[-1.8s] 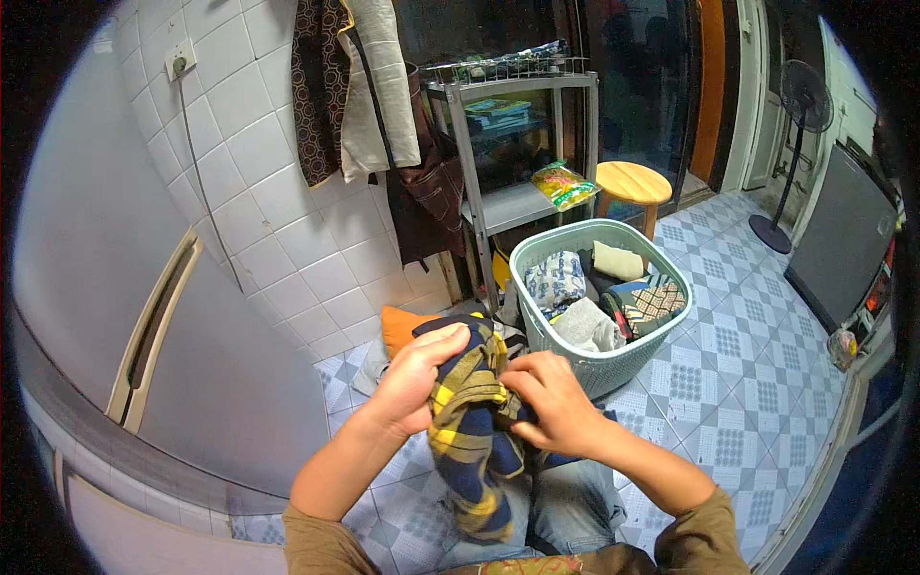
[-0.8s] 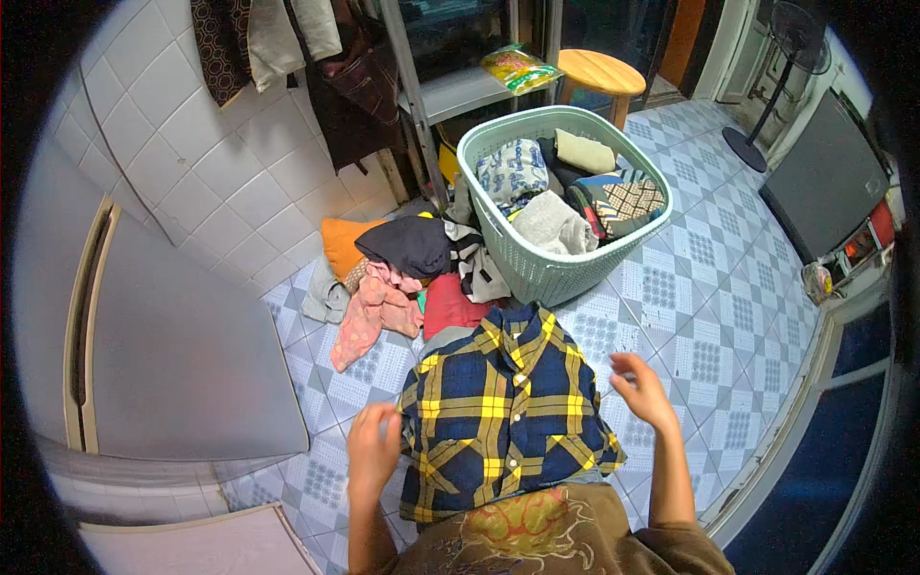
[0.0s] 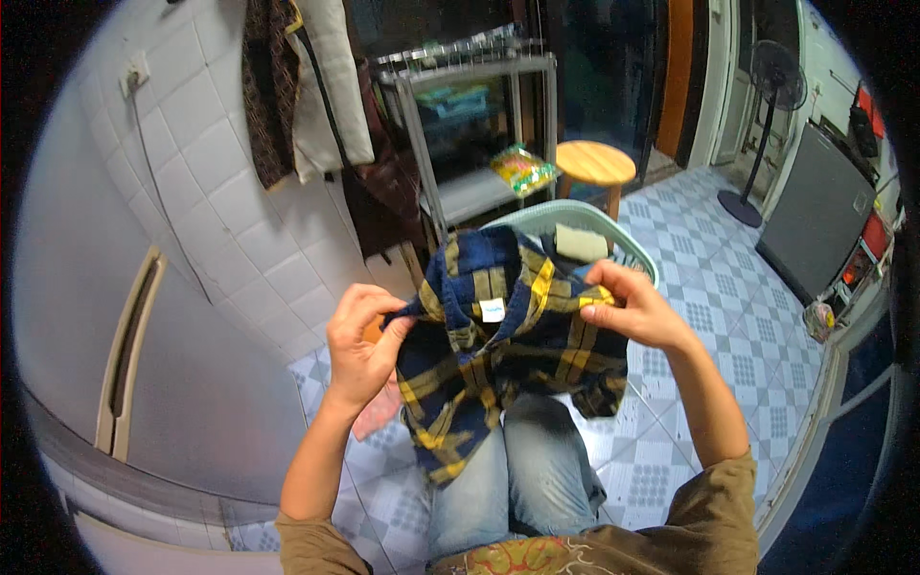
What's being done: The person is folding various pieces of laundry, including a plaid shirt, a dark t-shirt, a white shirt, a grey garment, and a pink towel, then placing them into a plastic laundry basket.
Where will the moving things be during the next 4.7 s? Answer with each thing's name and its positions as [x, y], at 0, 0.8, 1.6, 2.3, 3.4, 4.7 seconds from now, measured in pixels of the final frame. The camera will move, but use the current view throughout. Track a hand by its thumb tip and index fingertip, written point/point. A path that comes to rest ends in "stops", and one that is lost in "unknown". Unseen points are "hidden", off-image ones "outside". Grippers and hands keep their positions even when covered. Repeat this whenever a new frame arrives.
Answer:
navy and yellow plaid shirt: [496, 345] [452, 253] [444, 155] [401, 224] [345, 189] [513, 495]
left hand: [412, 324]/[403, 313] [268, 111]/[261, 95] [404, 8]/[415, 20] [422, 20]/[404, 7] outside outside
right hand: [583, 317]/[589, 301] [575, 63]/[579, 54] outside/[403, 7] [467, 125]/[445, 109] [447, 384]/[451, 376] [747, 348]/[750, 334]

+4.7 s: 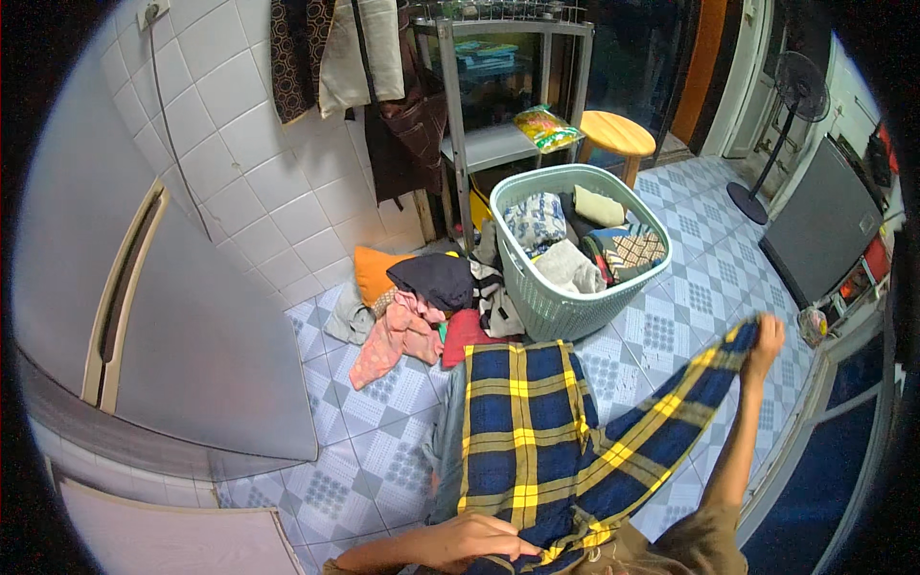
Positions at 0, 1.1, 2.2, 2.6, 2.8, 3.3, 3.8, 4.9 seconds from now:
navy and yellow plaid shirt: [529, 446] [524, 444] [514, 390] [522, 300] [520, 239] [527, 429] [527, 427] [527, 355]
left hand: [507, 574]/[501, 557] outside/[502, 564] [489, 467]/[503, 427] [435, 275]/[455, 258] [428, 168]/[443, 159] [448, 494]/[482, 478] [456, 457]/[462, 449] [453, 377]/[448, 371]
right hand: [752, 327]/[756, 314] [503, 457]/[472, 436] [541, 452]/[525, 431] [579, 273]/[578, 251] [581, 173]/[581, 148] [609, 480]/[612, 460] [572, 449]/[575, 424] [550, 343]/[551, 324]

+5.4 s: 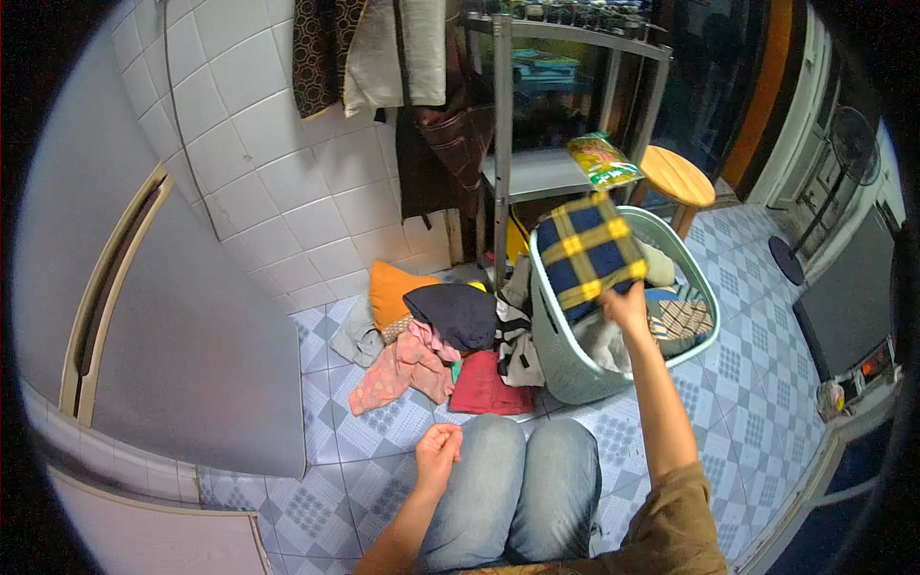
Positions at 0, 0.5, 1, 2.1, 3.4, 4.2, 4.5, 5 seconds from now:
navy and yellow plaid shirt: [591, 254] [579, 269] stops
dark navy t-shirt: [453, 313] [453, 317] [463, 286] [530, 549] [521, 519] [670, 509] [520, 531] [532, 499]
left hand: [456, 431]/[455, 430] [453, 341]/[449, 347] [434, 234]/[442, 233] [366, 551]/[360, 547] [438, 509]/[459, 479] [298, 543]/[228, 424] outside/[425, 570] [451, 488]/[446, 457]
right hand: [605, 287]/[615, 284] [598, 343]/[602, 354] [588, 338]/[593, 347] outside/[621, 572] [593, 510]/[614, 488] unknown

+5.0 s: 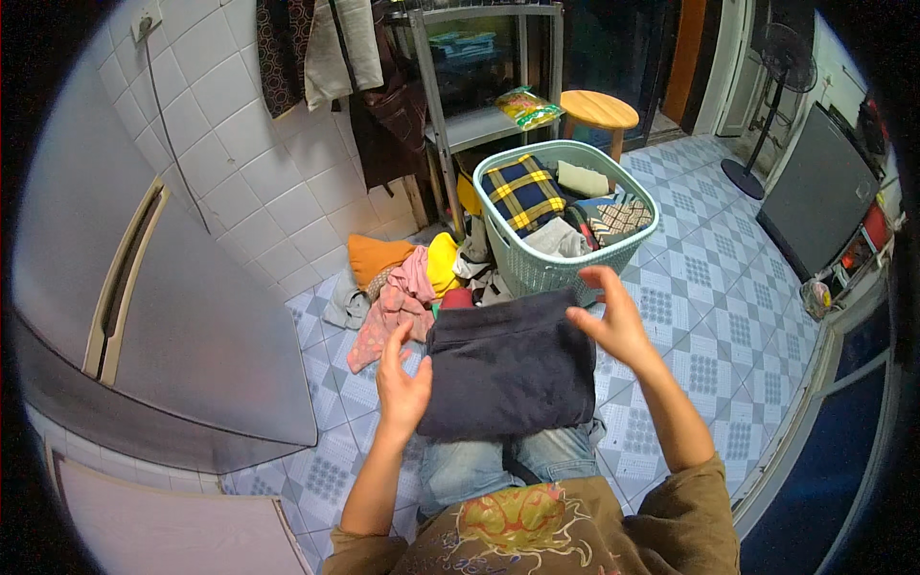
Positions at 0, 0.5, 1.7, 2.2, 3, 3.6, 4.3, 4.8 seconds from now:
dark navy t-shirt: [509, 368] [508, 360] [512, 412] [503, 369] [551, 185] [557, 234] [564, 230] [564, 230]
left hand: [435, 368]/[425, 338] [453, 418]/[466, 381] [441, 489]/[442, 462] [449, 385]/[421, 353] [517, 196]/[484, 152] [550, 249]/[537, 258] [475, 277]/[474, 262] [457, 289]/[447, 278]
right hand: [570, 323]/[580, 289] [568, 399]/[560, 372] [604, 465]/[599, 445] [565, 355]/[573, 352] [609, 188]/[619, 164] [577, 261]/[583, 241] [601, 245]/[603, 247] [600, 243]/[602, 246]

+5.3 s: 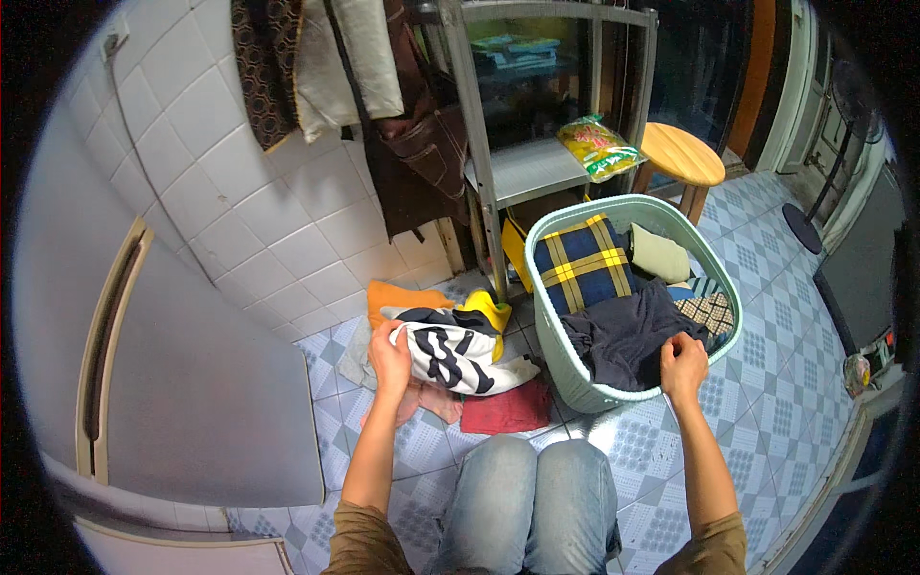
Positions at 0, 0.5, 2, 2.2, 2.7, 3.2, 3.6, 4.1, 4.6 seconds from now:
white sleeveless jersey: [457, 358] [396, 416] [533, 525] [532, 524] [542, 481] [529, 542] [530, 474] [530, 484] [538, 475]
left hand: [402, 330]/[393, 319] [356, 329]/[360, 319] [441, 523]/[445, 519] [435, 508]/[448, 502] [386, 494]/[375, 478] [325, 516]/[317, 500] [432, 450]/[439, 446] [436, 488]/[428, 462] [516, 517]/[512, 488]
right hand: [671, 345]/[673, 347] [465, 362]/[458, 331] [610, 538]/[607, 532] [616, 525]/[597, 526] [698, 497]/[715, 455] [734, 521]/[751, 506] [624, 460]/[622, 449] [639, 484]/[638, 473] [547, 518]/[554, 504]

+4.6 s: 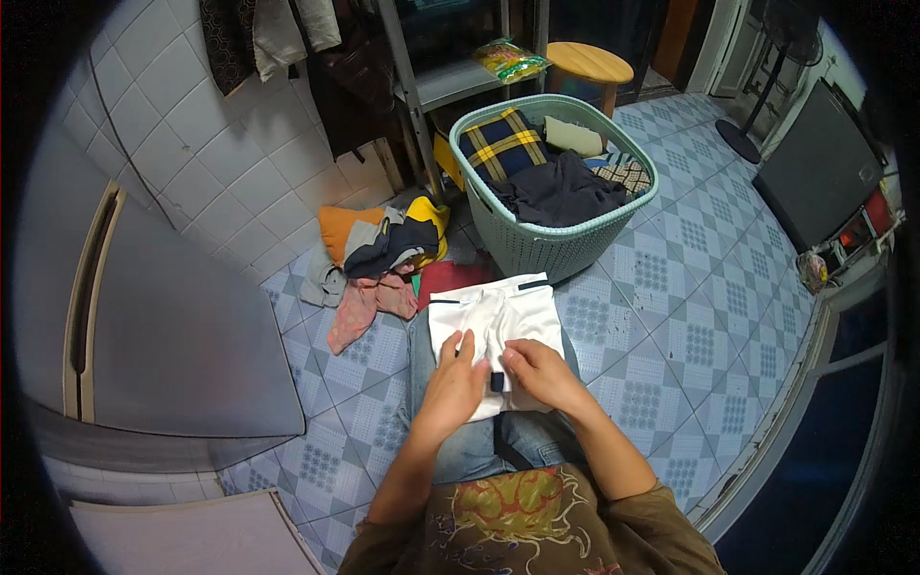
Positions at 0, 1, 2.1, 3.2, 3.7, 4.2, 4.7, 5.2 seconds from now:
white sleeveless jersey: [493, 338] [507, 337] [563, 116] stops
grey dinosaur shirt with navy sleeves: [388, 244] [388, 244] [385, 233] [416, 108] [440, 49] [450, 71] [445, 48] [464, 109]
left hand: [475, 362]/[465, 331] [507, 340]/[516, 333] [394, 258]/[385, 250] [309, 1]/[327, 2] outside outside unknown
right hand: [505, 358]/[511, 351] [511, 340]/[508, 311] [560, 217]/[560, 213] [450, 9]/[452, 7] outside outside unknown

